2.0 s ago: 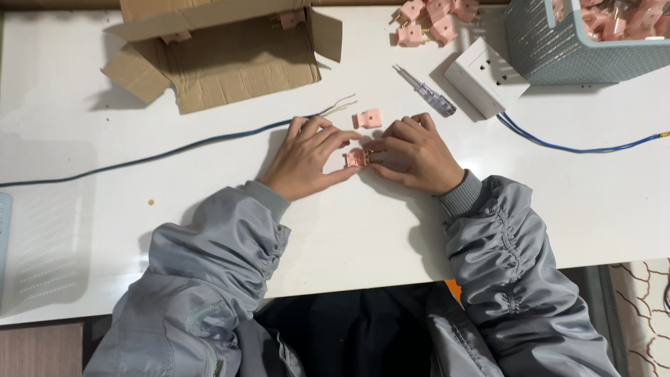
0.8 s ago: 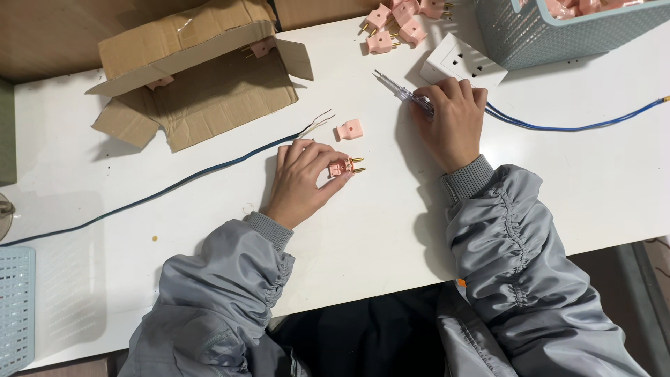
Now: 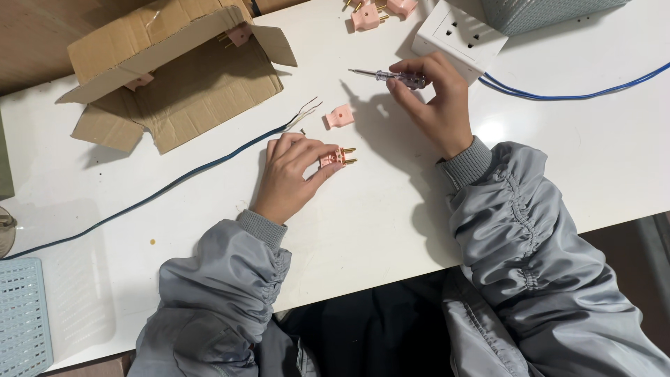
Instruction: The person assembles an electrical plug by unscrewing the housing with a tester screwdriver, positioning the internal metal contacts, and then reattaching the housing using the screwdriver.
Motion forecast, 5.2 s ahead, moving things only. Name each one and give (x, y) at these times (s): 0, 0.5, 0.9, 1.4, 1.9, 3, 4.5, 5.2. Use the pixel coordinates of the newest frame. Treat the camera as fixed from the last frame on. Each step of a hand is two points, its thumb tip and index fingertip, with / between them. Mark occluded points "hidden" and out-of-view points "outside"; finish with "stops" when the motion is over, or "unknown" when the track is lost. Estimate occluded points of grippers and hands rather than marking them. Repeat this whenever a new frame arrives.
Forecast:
clear-handled tester screwdriver: (389, 76) (392, 81) (385, 104) (361, 133) (363, 130) (348, 142) stops
left hand: (341, 167)/(337, 154) (339, 168)/(338, 153) (340, 168)/(334, 158) (338, 172)/(325, 167) (340, 171)/(327, 164) (340, 170)/(330, 160) (341, 170)/(333, 157) (342, 170)/(336, 155)
right hand: (391, 80)/(394, 73) (393, 80)/(398, 64) (385, 100)/(384, 86) (358, 138)/(354, 121) (361, 136)/(360, 120) (358, 142)/(340, 119) (360, 143)/(355, 130) (368, 136)/(350, 125)

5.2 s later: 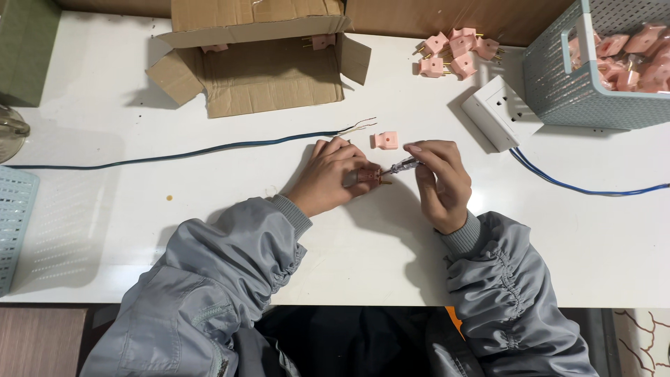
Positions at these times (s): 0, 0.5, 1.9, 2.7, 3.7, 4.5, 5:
clear-handled tester screwdriver: (403, 165) (400, 168) (423, 112) stops
pink plug cover: (385, 140) (385, 140) (385, 140) (497, 112) (380, 164) (377, 176) (377, 179)
left hand: (372, 188)/(370, 172) (375, 188)/(371, 173) (360, 181)/(357, 168) (365, 177)/(362, 169) (363, 182)/(358, 162) (365, 187)/(359, 173) (366, 189)/(361, 172)
right hand: (422, 163)/(412, 150) (409, 167)/(408, 153) (422, 136)/(424, 119) (493, 119)/(499, 111) (385, 174)/(389, 153) (378, 189)/(381, 168) (379, 190)/(381, 167)

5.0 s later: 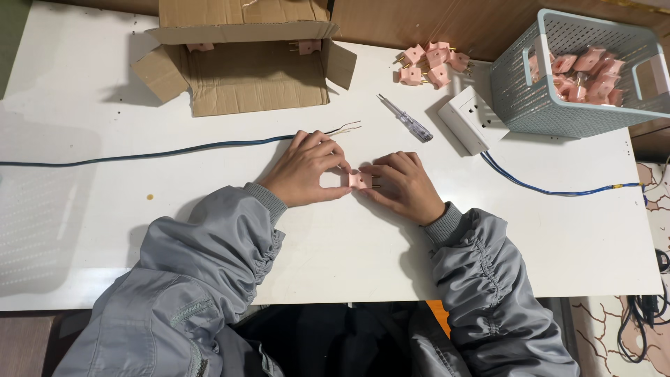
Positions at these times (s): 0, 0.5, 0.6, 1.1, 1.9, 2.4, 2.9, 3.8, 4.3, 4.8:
pink plug base with brass pins: (358, 182) (359, 180) (361, 180) (368, 166) (359, 175) (361, 179) (360, 179) (356, 177) (367, 176) (368, 175)
pink plug cover: (359, 180) (358, 178) (360, 177) (366, 164) (357, 173) (359, 177) (358, 177) (354, 175) (365, 174) (366, 173)
left hand: (348, 190)/(343, 173) (349, 191)/(346, 165) (346, 177)/(341, 155) (331, 149)/(324, 145) (343, 161)/(338, 157) (358, 177)/(353, 173) (349, 179)/(351, 179) (336, 144)/(332, 144) (369, 168)/(369, 168) (369, 169)/(368, 175)
right hand: (361, 191)/(363, 168) (362, 189)/(365, 167) (363, 188)/(365, 166) (368, 178)/(372, 155) (362, 186)/(367, 164) (359, 188)/(362, 167) (359, 188)/(362, 166) (360, 185)/(364, 162) (372, 177)/(378, 165) (375, 174)/(379, 170)

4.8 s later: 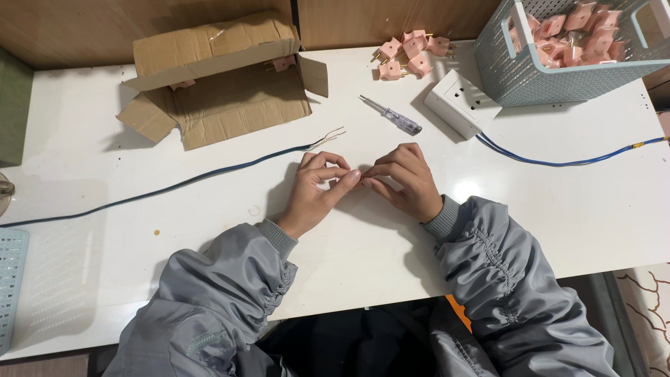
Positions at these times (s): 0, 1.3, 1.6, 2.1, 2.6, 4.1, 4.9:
pink plug base with brass pins: (357, 180) (350, 183) (349, 184) (355, 178) (354, 177) (360, 164) (344, 152)
pink plug cover: (356, 178) (348, 182) (348, 183) (354, 176) (353, 175) (359, 163) (343, 153)
left hand: (356, 175)/(358, 180) (352, 192)/(351, 173) (352, 192)/(350, 174) (351, 186)/(352, 172) (349, 188)/(349, 179) (360, 172)/(360, 164) (341, 161)/(341, 149)
right hand: (364, 178)/(368, 173) (361, 177)/(363, 171) (357, 183)/(359, 176) (368, 169)/(370, 162) (372, 162)/(373, 158) (369, 169)/(370, 166) (402, 128)/(411, 114)

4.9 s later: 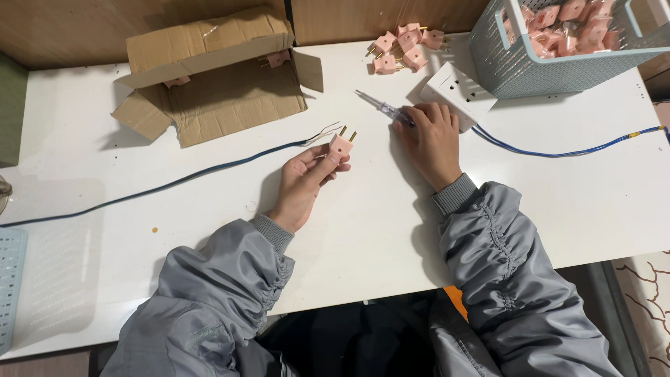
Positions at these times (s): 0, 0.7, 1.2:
clear-handled tester screwdriver: (387, 110) (362, 149) (359, 153)
pink plug base with brass pins: (340, 148) (314, 129) (315, 131)
pink plug cover: (339, 149) (313, 131) (314, 132)
left hand: (338, 156)/(338, 145) (313, 142)/(311, 134) (316, 143)/(313, 133)
right hand: (398, 123)/(407, 110) (378, 160)/(375, 149) (375, 161)/(370, 154)

